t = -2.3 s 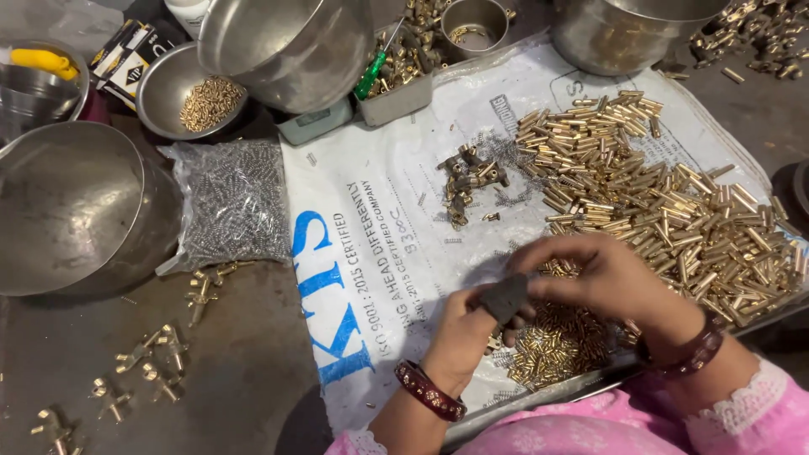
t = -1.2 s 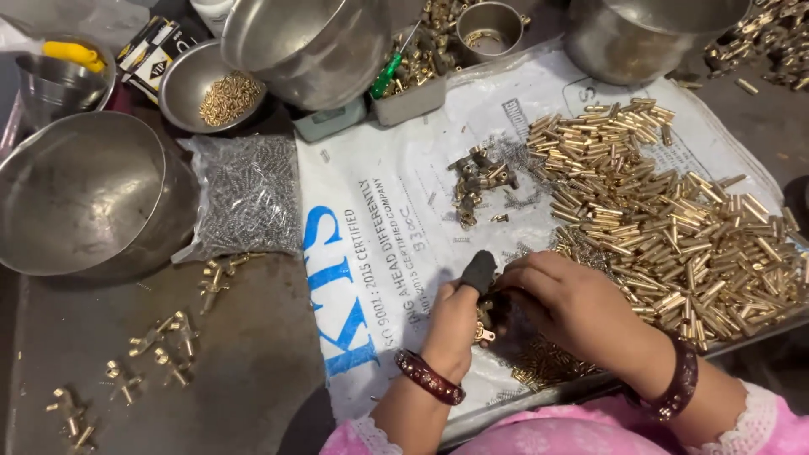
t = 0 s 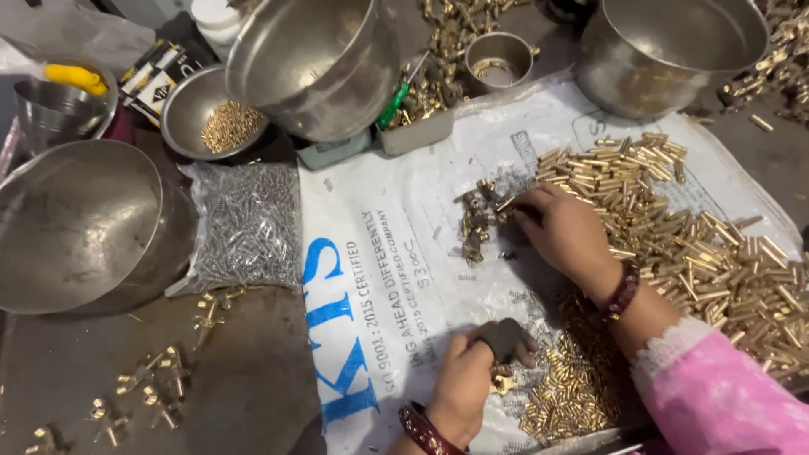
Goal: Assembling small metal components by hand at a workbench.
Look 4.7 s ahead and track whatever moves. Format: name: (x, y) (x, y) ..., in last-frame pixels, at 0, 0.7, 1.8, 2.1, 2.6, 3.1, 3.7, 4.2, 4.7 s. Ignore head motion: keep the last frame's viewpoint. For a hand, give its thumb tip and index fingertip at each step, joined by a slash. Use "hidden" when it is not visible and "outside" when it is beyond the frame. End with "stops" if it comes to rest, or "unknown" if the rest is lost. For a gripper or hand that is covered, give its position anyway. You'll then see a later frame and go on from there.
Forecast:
handful of assembled brass fittings: (503, 372) (489, 356) (501, 371) (484, 340) (500, 353) (517, 356) (503, 380) (488, 364) (483, 360)
left hand: (507, 333)/(522, 353) (513, 352)/(510, 317) (528, 375)/(522, 345) (508, 344)/(509, 334) (523, 368)/(528, 348) (525, 376)/(520, 343) (520, 337)/(537, 356) (491, 312)/(513, 332) (469, 307)/(500, 327)
right hand: (514, 223)/(514, 207) (553, 249)/(550, 234) (531, 363)/(530, 350) (604, 222)/(594, 201) (572, 270)/(560, 257) (542, 331)/(523, 322) (571, 313)/(557, 302) (537, 311)/(528, 297) (540, 319)/(537, 305)

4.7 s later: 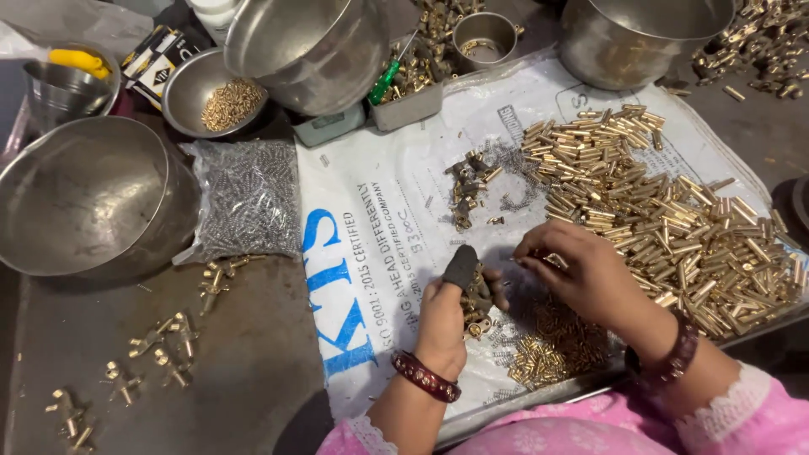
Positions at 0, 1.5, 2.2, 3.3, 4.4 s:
handful of assembled brass fittings: (477, 307) (481, 287) (491, 268) (488, 315) (499, 342)
left hand: (462, 258)/(492, 277) (506, 287)/(481, 248) (499, 287)/(502, 255) (488, 284)/(504, 262) (516, 307)/(531, 310)
right hand: (530, 268)/(527, 254) (509, 265)/(502, 250) (514, 232)/(506, 221) (560, 213)/(564, 201) (526, 325)/(524, 300)

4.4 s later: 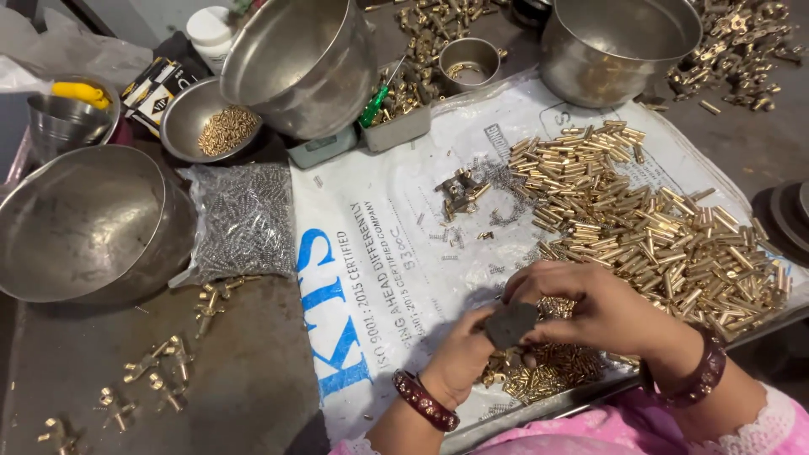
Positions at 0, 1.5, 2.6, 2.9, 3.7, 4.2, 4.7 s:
handful of assembled brass fittings: (501, 356) (479, 327) (408, 337) hidden hidden hidden hidden
small heap of dark brass fittings: (460, 192) (460, 192) (460, 192) (460, 192) (460, 192) (476, 208) (490, 222)
left hand: (515, 322)/(530, 324) (464, 272)/(485, 287) (395, 296)/(418, 309) (262, 309)/(226, 295) (368, 255)/(359, 221) (490, 226)/(487, 191) (466, 220)/(443, 193)
right hand: (527, 338)/(524, 314) (505, 304)/(496, 287) (557, 359)/(556, 346) (572, 341)/(572, 329) (620, 315)/(622, 302) (611, 318)/(615, 307) (630, 320)/(633, 310)

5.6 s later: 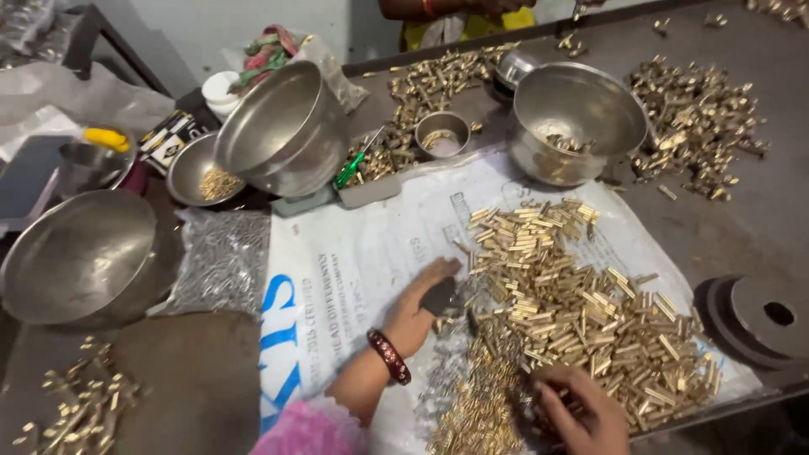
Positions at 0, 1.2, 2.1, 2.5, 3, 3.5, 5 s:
small heap of dark brass fittings: (455, 310) (426, 305) hidden hidden hidden (437, 286) (437, 286)
brass fitting with flange: hidden hidden hidden (441, 287) (432, 307) (417, 312) (453, 359)
left hand: (452, 293)/(461, 273) (393, 312)/(399, 261) (437, 339)/(443, 318) (412, 331)/(422, 317) (417, 349)/(441, 323) (420, 334)/(434, 310) (457, 382)/(465, 366)
right hand: (543, 390)/(542, 375) (461, 303)/(458, 278) (441, 259)/(435, 248) (459, 307)/(456, 295) (446, 303)/(443, 298) (447, 232)/(449, 228) (471, 337)/(461, 317)

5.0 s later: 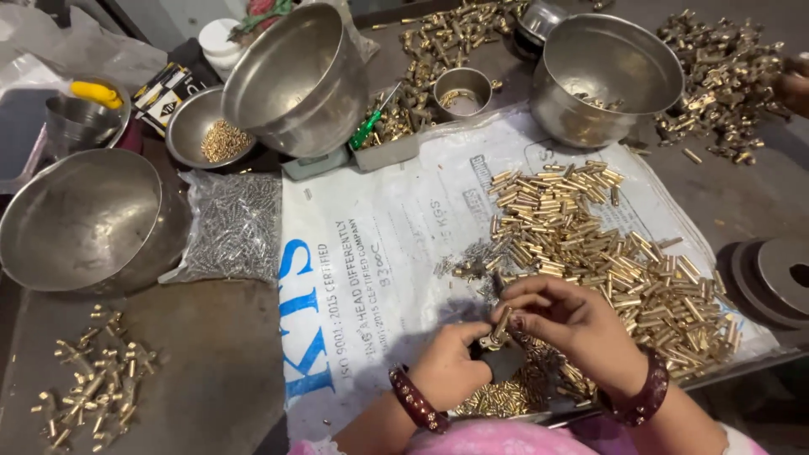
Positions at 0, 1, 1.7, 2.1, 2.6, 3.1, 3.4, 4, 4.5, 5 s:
brass fitting with flange: (494, 337) (431, 296) (446, 294) (466, 327) hidden hidden hidden hidden hidden hidden
brass fitting with flange: hidden hidden hidden hidden hidden (455, 309) (514, 341) (454, 275) (458, 294) (450, 280)
left hand: (500, 361)/(507, 344) (419, 267)/(443, 299) (434, 261)/(451, 291) (461, 289)/(475, 306) (450, 296)/(465, 302) (474, 317)/(469, 301) (517, 361)/(538, 343) (453, 300)/(477, 276) (486, 300)/(491, 296) (452, 301)/(470, 286)
right hand: (522, 317)/(509, 296) (460, 283)/(451, 271) (469, 289)/(464, 277) (491, 310)/(491, 300) (467, 265)/(465, 245) (525, 241)/(527, 230) (541, 234)/(539, 225) (494, 244)/(495, 242) (512, 268)/(515, 260) (508, 279)/(504, 269)

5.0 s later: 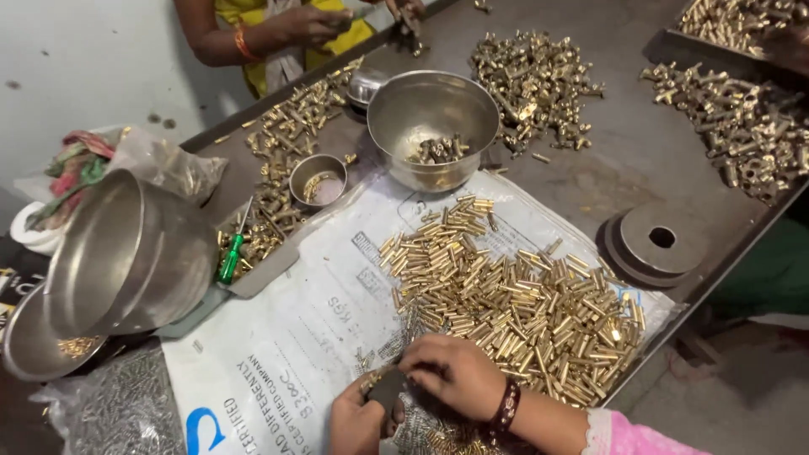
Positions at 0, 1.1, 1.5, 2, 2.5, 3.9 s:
brass fitting with flange: (374, 379) (376, 387) (347, 376) (403, 392) (393, 394) (387, 422)
left hand: (383, 402)/(397, 375) (398, 400)/(403, 377) (365, 384)/(363, 357) (409, 426)/(413, 394) (411, 412)/(414, 397) (365, 384)/(393, 407)
right hand: (414, 378)/(406, 369) (385, 379)/(382, 367) (386, 286)/(383, 275) (417, 367)/(403, 363) (395, 376)/(389, 382) (389, 426)/(381, 412)

